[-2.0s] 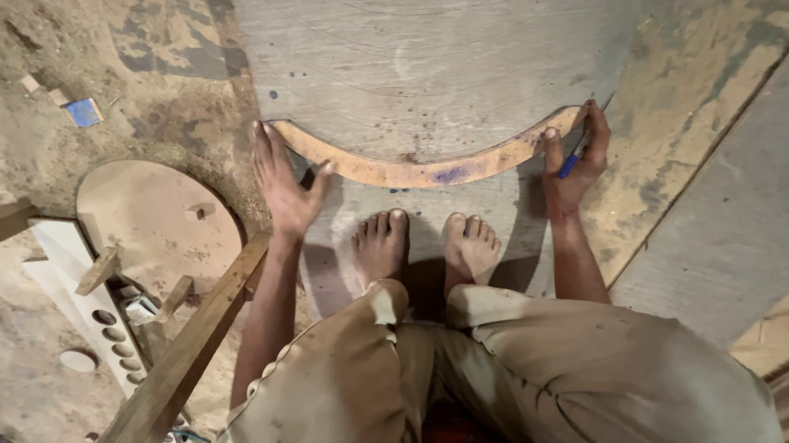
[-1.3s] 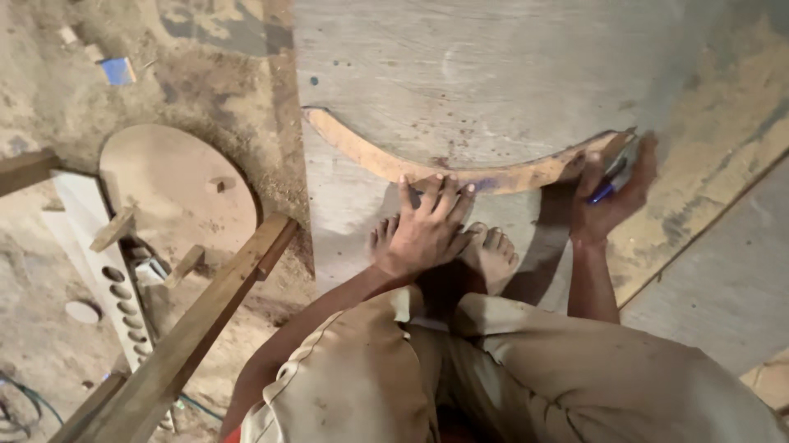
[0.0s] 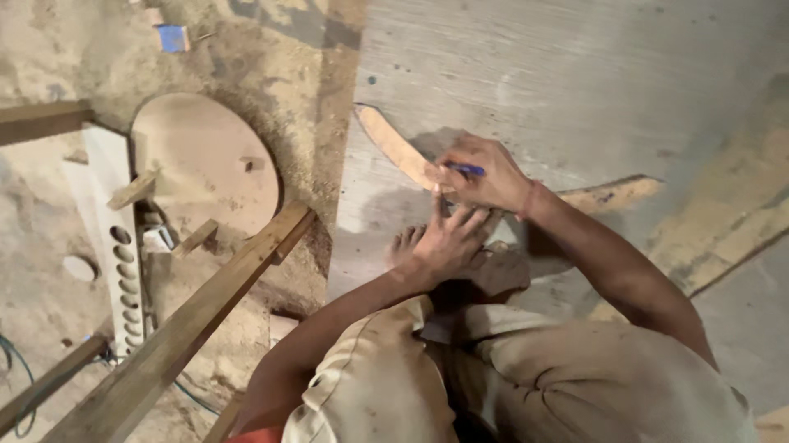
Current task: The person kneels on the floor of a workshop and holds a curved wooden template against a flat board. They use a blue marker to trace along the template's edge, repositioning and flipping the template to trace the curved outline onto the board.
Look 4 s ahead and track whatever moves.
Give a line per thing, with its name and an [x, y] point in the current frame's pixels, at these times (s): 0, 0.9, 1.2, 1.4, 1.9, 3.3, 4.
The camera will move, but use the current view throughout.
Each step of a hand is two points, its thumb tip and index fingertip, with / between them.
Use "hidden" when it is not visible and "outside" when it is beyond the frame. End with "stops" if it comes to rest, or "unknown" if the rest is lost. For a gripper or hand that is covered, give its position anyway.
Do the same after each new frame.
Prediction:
curved wooden template: [493, 199] [483, 202] [482, 202] [482, 202] [490, 200] [510, 191] [488, 200]
blue marker pen: [460, 169] [701, 170] [719, 178] [663, 239] [561, 249] [351, 145] [580, 263]
left hand: [486, 258]/[499, 211] [484, 253]/[494, 209] [483, 253]/[495, 209] [478, 257]/[494, 211] [459, 188]/[493, 207] [532, 209]/[526, 183] [510, 219]/[499, 194]
right hand: [447, 170]/[442, 164] [659, 179]/[656, 168] [690, 193]/[682, 185] [649, 215]/[644, 209] [550, 236]/[563, 218] [355, 127]/[356, 120] [567, 243]/[571, 245]

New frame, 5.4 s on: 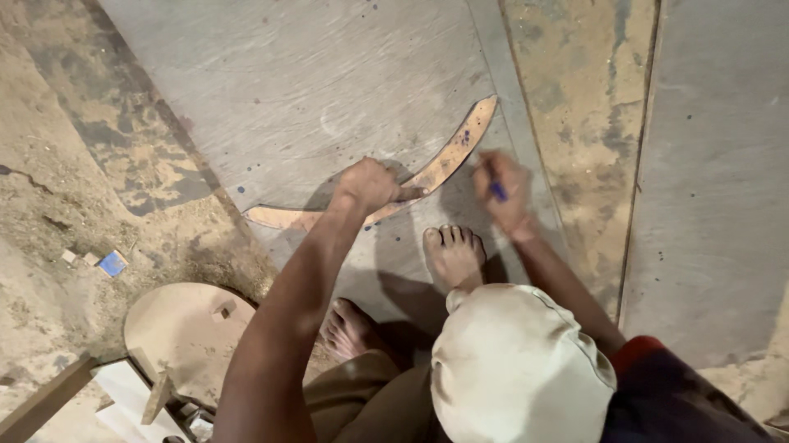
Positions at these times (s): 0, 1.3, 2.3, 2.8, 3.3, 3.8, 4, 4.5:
curved wooden template: [397, 201] [386, 204] [401, 233] [403, 229] [406, 223] stops
blue marker pen: [492, 181] [510, 126] [522, 156] stops
left hand: [387, 188]/[422, 191] [267, 220]/[222, 209] [304, 251]/[257, 241] [305, 253]/[260, 242] [308, 244]/[263, 238] stops
right hand: [479, 167]/[481, 158] [498, 114]/[509, 90] [501, 146]/[512, 124] stops

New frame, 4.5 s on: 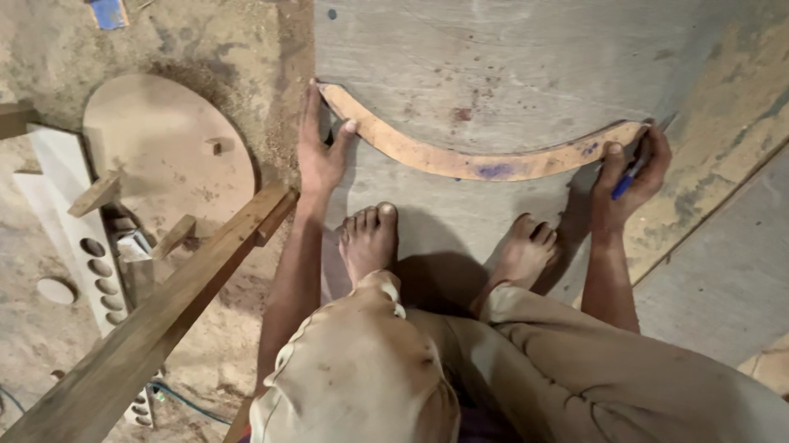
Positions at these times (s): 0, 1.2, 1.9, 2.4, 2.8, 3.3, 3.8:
blue marker pen: [634, 171] [635, 169] [630, 185] [370, 52] [365, 72] [462, 142] [645, 107]
left hand: [353, 124]/[311, 86] [368, 133]/[337, 102] [476, 223]/[477, 171] [474, 223]/[475, 179] [473, 220]/[481, 175] [472, 227]/[473, 185] [470, 225]/[478, 176]
right hand: [617, 145]/[648, 127] [613, 144]/[649, 128] [635, 145]/[646, 122] [344, 71]/[340, 66] [347, 81]/[342, 81] [445, 151]/[442, 143] [620, 129]/[613, 121]

